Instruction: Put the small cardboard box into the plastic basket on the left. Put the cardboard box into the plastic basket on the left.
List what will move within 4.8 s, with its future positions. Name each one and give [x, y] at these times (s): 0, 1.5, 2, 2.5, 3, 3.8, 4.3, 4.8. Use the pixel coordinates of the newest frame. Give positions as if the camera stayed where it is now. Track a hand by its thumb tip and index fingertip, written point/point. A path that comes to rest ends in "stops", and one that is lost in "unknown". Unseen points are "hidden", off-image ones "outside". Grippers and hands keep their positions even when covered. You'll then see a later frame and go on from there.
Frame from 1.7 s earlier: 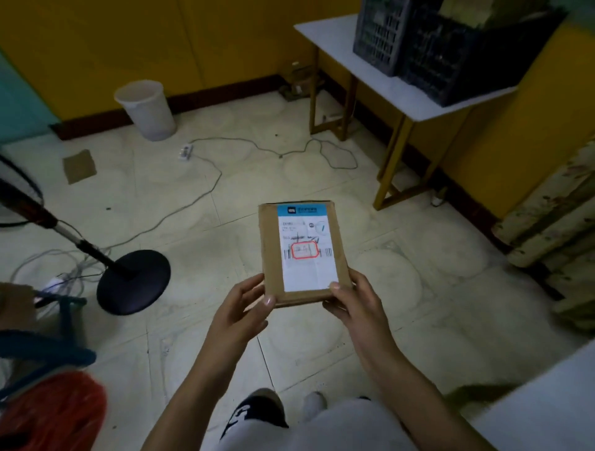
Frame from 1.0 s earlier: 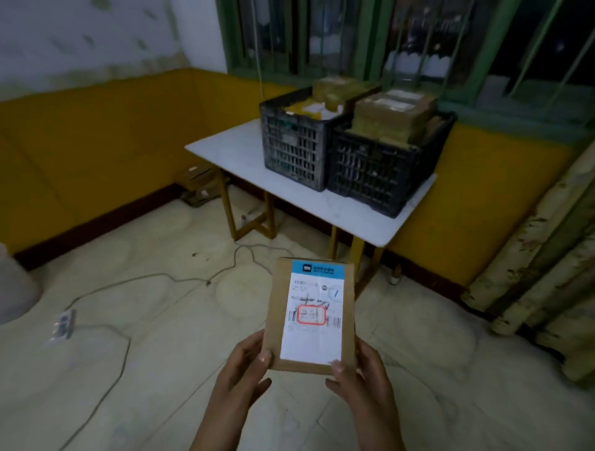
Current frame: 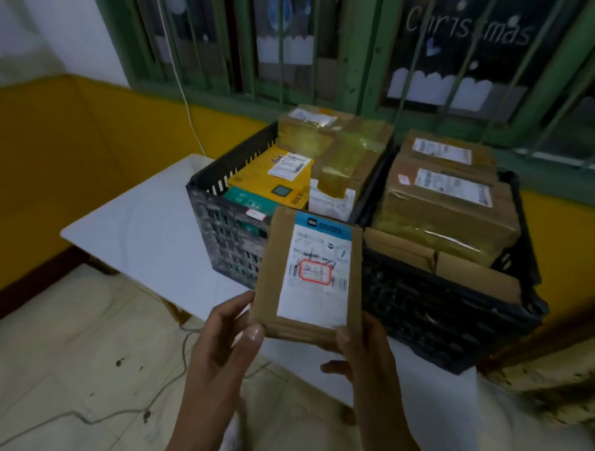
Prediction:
small cardboard box with blue-and-white label: [309, 277] [297, 193] [287, 179] hidden hidden hidden hidden hidden
left hand: [265, 339]/[261, 297] [277, 170]/[292, 190] [281, 150]/[285, 145] outside unknown
right hand: [336, 333]/[343, 305] [340, 197]/[346, 198] [354, 210]/[372, 208] unknown

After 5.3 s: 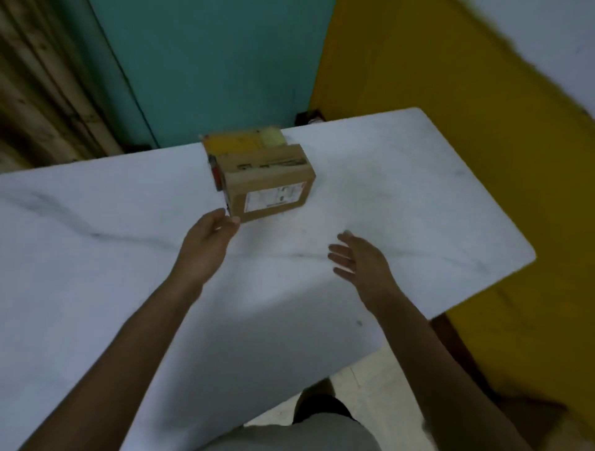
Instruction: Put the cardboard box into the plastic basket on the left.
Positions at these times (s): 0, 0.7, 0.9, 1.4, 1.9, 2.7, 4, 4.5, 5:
cardboard box with red-cornered white label: [267, 182] [265, 213] [254, 226] [260, 328] [282, 351] [309, 290] [225, 315] [260, 286] [233, 411]
left hand: [235, 214]/[226, 205] [230, 211]/[212, 222] [198, 270]/[199, 268] outside/[175, 408] [237, 382]/[257, 379] [255, 381]/[294, 357] [258, 416]/[299, 351] [318, 410]/[269, 364] outside
right hand: [343, 234]/[333, 237] [322, 180]/[311, 180] [330, 229]/[313, 183] [366, 274]/[348, 283] [415, 397]/[340, 314] [356, 210]/[369, 234] [391, 382]/[276, 295] [378, 317]/[306, 260] [347, 425]/[277, 389]

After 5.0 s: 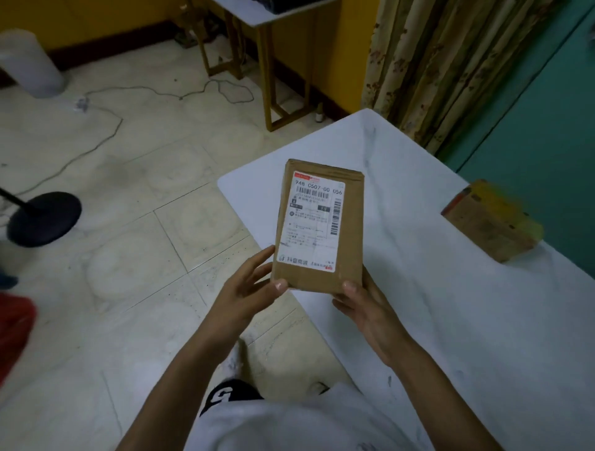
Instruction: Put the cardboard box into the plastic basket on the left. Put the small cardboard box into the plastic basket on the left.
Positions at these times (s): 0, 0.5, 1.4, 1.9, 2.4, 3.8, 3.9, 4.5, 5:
cardboard box with red-cornered white label: [319, 228] [86, 182] [49, 39] outside outside outside outside outside hidden
left hand: [284, 283]/[277, 243] [28, 221]/[56, 207] [18, 46]/[29, 55] outside/[72, 12] outside outside outside outside outside
right hand: [338, 286]/[336, 251] [110, 218]/[138, 197] [66, 55]/[81, 61] [98, 5]/[112, 13] outside outside outside outside outside

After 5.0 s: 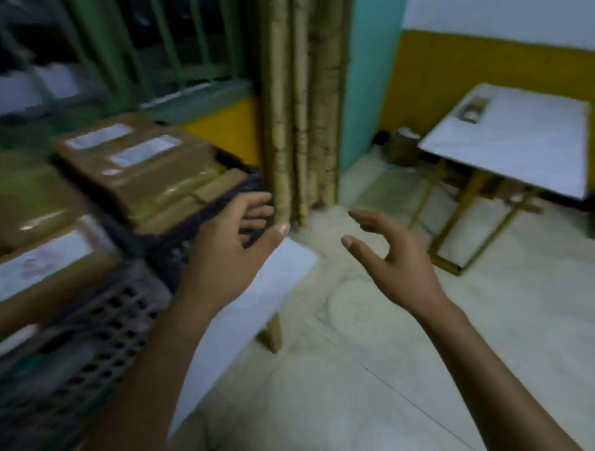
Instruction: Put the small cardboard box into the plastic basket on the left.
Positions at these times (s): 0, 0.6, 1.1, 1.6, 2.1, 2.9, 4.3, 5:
small narrow cardboard box with yellow tape: [474, 110] [474, 110] [474, 110] [474, 110] [474, 110] [474, 110] [568, 116] outside
left hand: [284, 223]/[274, 191] outside outside outside outside [549, 110]/[542, 111] outside/[589, 112] outside
right hand: [341, 238]/[345, 213] outside outside outside outside [578, 100]/[573, 101] [574, 91]/[573, 99] outside

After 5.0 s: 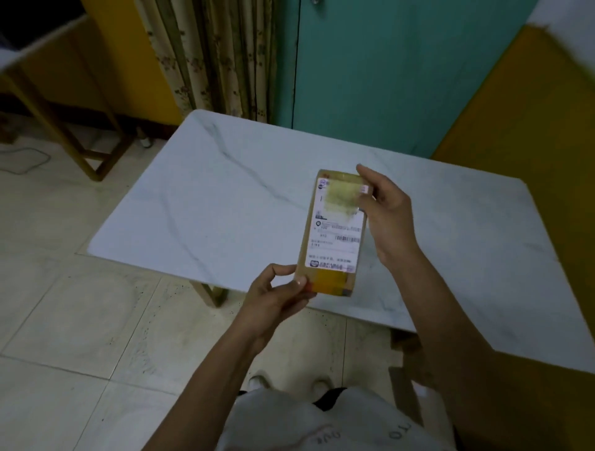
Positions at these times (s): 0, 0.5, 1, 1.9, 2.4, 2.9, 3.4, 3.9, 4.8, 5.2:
small narrow cardboard box with yellow tape: [335, 232] [383, 169] [404, 190] [32, 358] outside outside outside outside outside outside
left hand: [304, 281]/[299, 276] [372, 233]/[360, 228] [410, 261]/[392, 247] outside outside outside outside outside outside outside
right hand: [357, 196]/[355, 169] [393, 237]/[397, 198] [428, 257]/[421, 215] [60, 431]/[74, 356] outside outside outside outside outside outside

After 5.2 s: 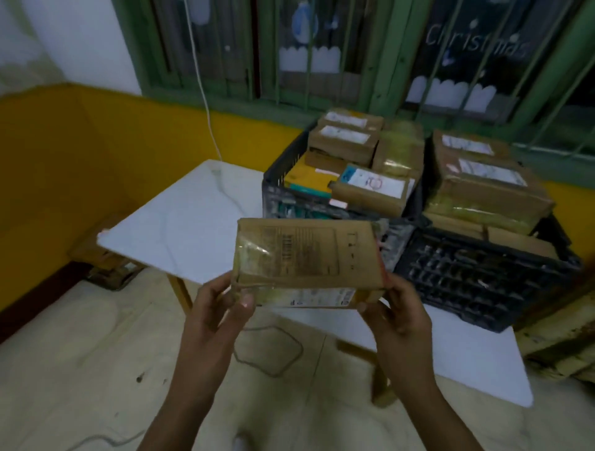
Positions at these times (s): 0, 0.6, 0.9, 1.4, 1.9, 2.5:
small narrow cardboard box with yellow tape: [308, 262] [325, 118] [331, 136] [331, 130] [330, 145] [324, 148]
left hand: [253, 295]/[246, 270] [288, 140]/[282, 120] [294, 141]/[299, 126] [314, 125]/[315, 112] [318, 141]/[321, 120] [315, 150]/[319, 122]
right hand: [359, 303]/[368, 273] [363, 155]/[365, 129] [364, 148]/[369, 131] [366, 129]/[375, 121] [365, 145]/[374, 153] [345, 141]/[363, 143]

